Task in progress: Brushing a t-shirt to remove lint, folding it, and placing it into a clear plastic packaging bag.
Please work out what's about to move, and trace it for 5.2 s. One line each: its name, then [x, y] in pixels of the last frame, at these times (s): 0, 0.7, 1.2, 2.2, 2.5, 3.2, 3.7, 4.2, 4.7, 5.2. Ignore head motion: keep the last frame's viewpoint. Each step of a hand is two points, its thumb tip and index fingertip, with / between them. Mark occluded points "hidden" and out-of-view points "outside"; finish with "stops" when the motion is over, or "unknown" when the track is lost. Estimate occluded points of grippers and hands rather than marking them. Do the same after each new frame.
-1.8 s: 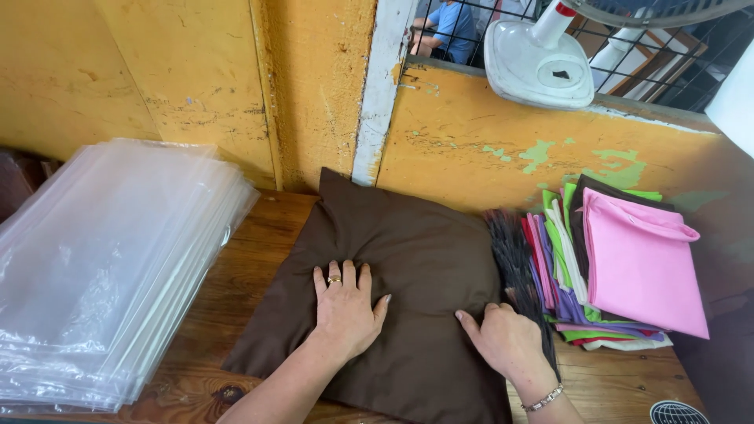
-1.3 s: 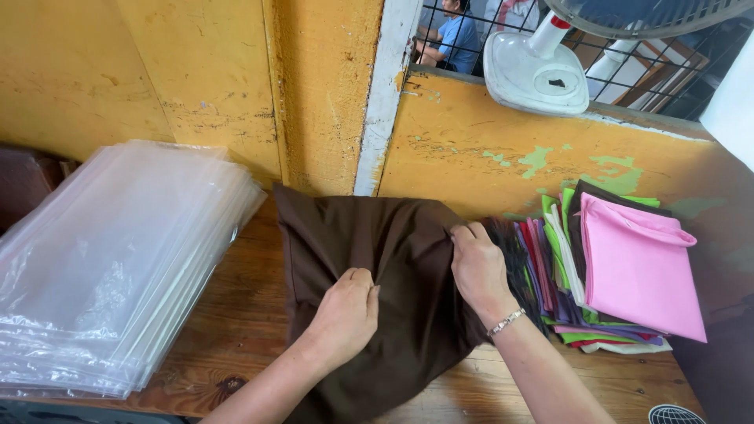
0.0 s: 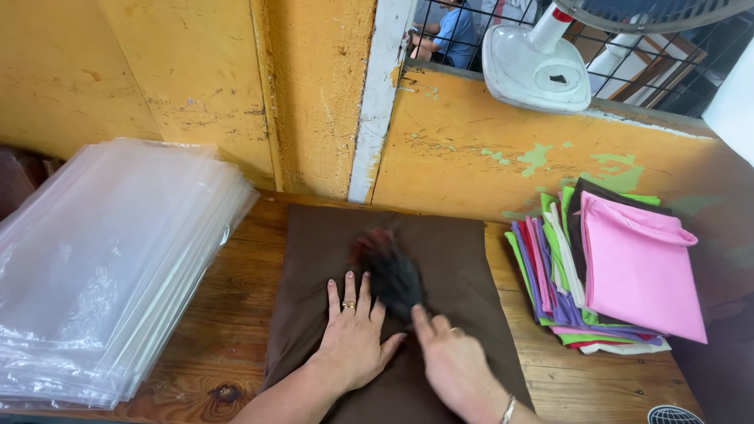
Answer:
brown fabric cushion: [392, 324] [392, 324] [392, 324] [402, 324] [408, 322] [432, 311] [417, 322] [376, 302] stops
black feather duster: [397, 286] [455, 258] [414, 286] [522, 304] [522, 304] hidden hidden [512, 237] [465, 237] [411, 260]
left hand: [404, 335]/[379, 304] [406, 336]/[387, 289] [407, 335]/[387, 289] [466, 312]/[434, 298] [441, 297]/[446, 279] [339, 280]/[341, 252] [434, 398]/[421, 322] [404, 352]/[388, 296] [413, 363]/[408, 314] [363, 321]/[356, 285]
right hand: [438, 345]/[419, 307] [480, 304]/[476, 280] [447, 340]/[441, 310] [450, 317]/[443, 315] [490, 287]/[480, 293] [473, 294]/[473, 307] [526, 319]/[544, 325] [518, 290]/[523, 294] [500, 296]/[488, 262] [455, 329]/[452, 298]

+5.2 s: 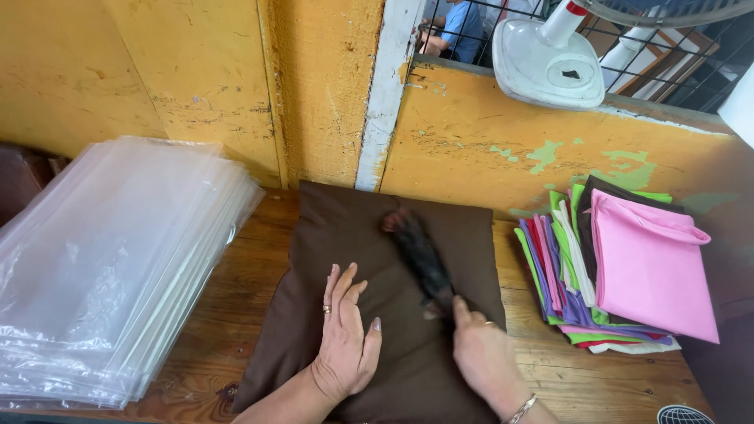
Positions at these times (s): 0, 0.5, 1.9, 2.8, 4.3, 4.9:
black feather duster: [422, 261] [362, 312] [413, 240] [475, 261] [463, 366] [448, 298]
left hand: [372, 323]/[365, 286] [362, 330]/[339, 269] [402, 359]/[383, 286] [412, 330]/[383, 284] [396, 331]/[400, 289] [404, 315]/[403, 292]
right hand: [462, 329]/[460, 299] [418, 390]/[400, 345] [466, 295]/[451, 269] [510, 327]/[507, 302] [554, 392]/[525, 369] [510, 362]/[495, 331]

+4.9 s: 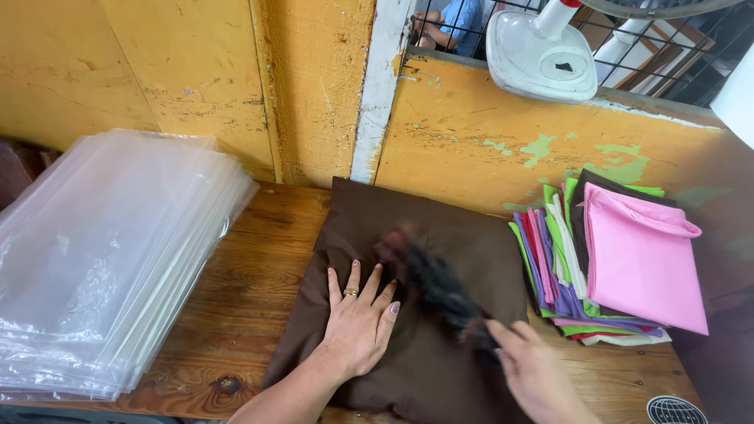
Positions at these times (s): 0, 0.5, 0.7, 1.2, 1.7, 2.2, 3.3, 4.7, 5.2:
black feather duster: [441, 289] [469, 253] [406, 301] [378, 299] [507, 268] [478, 285] stops
clear plastic bag: hidden hidden hidden hidden hidden hidden [108, 243] [357, 286] [366, 293]
left hand: [396, 305]/[395, 283] [388, 327]/[375, 291] [377, 333]/[364, 297] [402, 338]/[376, 304] [396, 336]/[379, 292] [390, 316]/[372, 274] [184, 247]/[173, 257] [319, 283]/[301, 269] [334, 278]/[338, 293]
right hand: [502, 352]/[487, 321] [511, 316]/[505, 285] [473, 345]/[454, 311] [450, 344]/[427, 309] [512, 303]/[526, 274] [434, 302]/[455, 265] [355, 300]/[348, 260] [408, 288]/[402, 282] [420, 287]/[414, 279]

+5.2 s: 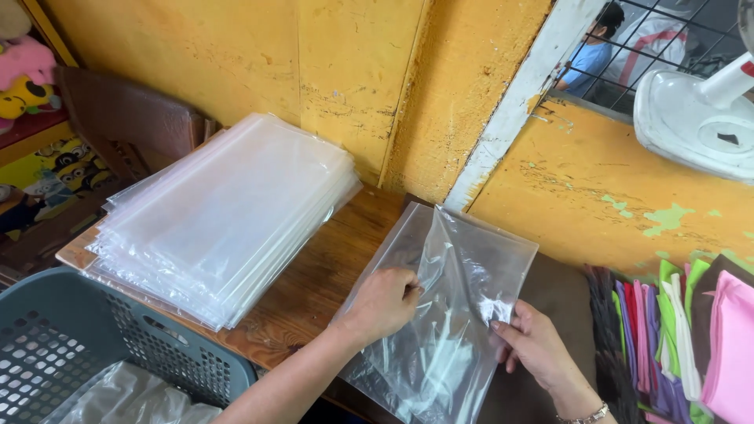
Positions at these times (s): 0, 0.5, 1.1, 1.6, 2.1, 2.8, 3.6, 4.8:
clear plastic bag: [438, 312] [468, 322] [488, 314] [486, 318] [466, 316] [408, 293] [410, 299] [384, 264]
left hand: [415, 288]/[414, 303] [460, 289]/[440, 303] [474, 307]/[471, 298] [400, 250]/[409, 252] [514, 373]/[502, 311] [513, 363]/[487, 301] [460, 311]/[471, 283] [445, 307]/[413, 244]
right hand: [494, 324]/[489, 314] [533, 313]/[497, 296] [496, 310]/[501, 291] [550, 304]/[566, 287] [554, 321]/[596, 293] [500, 302]/[522, 265] [494, 302]/[490, 312] [479, 281]/[510, 236]

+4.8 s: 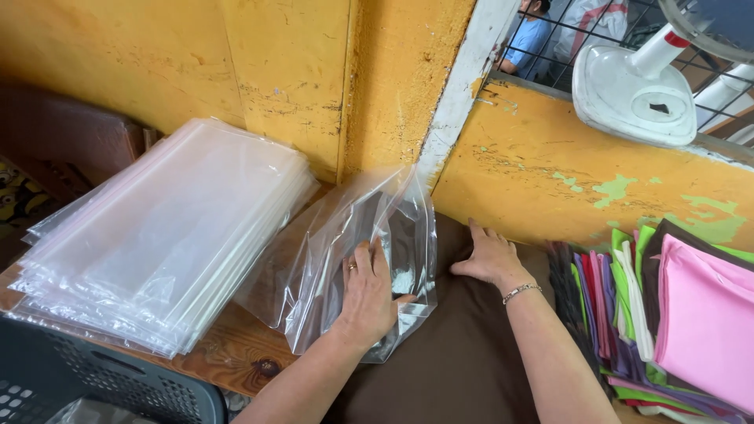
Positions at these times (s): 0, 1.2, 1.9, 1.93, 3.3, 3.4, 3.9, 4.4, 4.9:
brown fabric cushion: [442, 336] [449, 356] [519, 349] [534, 351] [546, 345] [543, 344] [519, 338] [485, 336] [475, 330]
clear plastic bag: [348, 265] [334, 270] [345, 265] [347, 263] [371, 260] [370, 260] [371, 255] [363, 261] [364, 263]
left hand: [413, 301]/[375, 241] [393, 296]/[367, 234] [374, 272]/[383, 234] [380, 277]/[393, 240] [418, 323]/[470, 284] [416, 321]/[452, 268] [417, 336]/[432, 317] [457, 329]/[468, 291] [487, 294]/[471, 248]
right hand: [446, 270]/[472, 222] outside/[449, 330] [595, 380]/[595, 353] [609, 382]/[604, 353] [587, 346]/[560, 293] [579, 344]/[559, 292] [529, 339]/[531, 287] [472, 354]/[466, 334] [494, 335]/[486, 305]

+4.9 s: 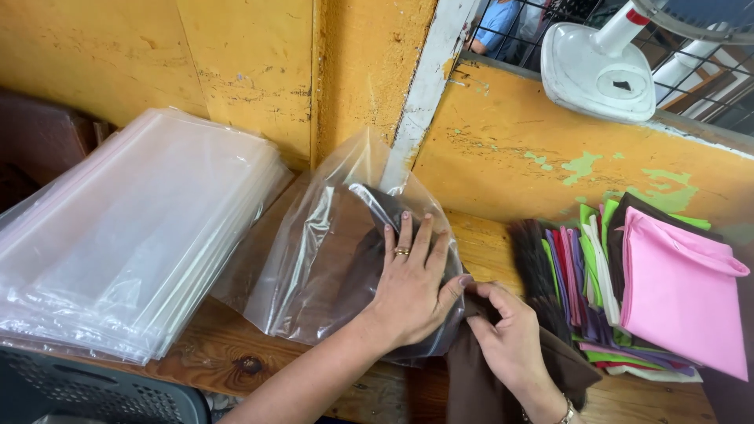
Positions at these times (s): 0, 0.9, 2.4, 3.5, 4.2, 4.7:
brown fabric cushion: [454, 312] [460, 305] [434, 305] [437, 292] [435, 287] [426, 282]
clear plastic bag: [342, 253] [366, 257] [349, 264] [354, 249] [358, 254] [354, 256]
left hand: [464, 277]/[446, 232] [480, 321]/[481, 250] [453, 304]/[444, 259] [505, 310]/[493, 255] [444, 281]/[440, 246] [475, 305]/[459, 260]
right hand: [472, 315]/[464, 287] [511, 272]/[494, 270] [462, 306]/[490, 262] [509, 293]/[507, 273] [468, 321]/[504, 277] [437, 340]/[444, 293]

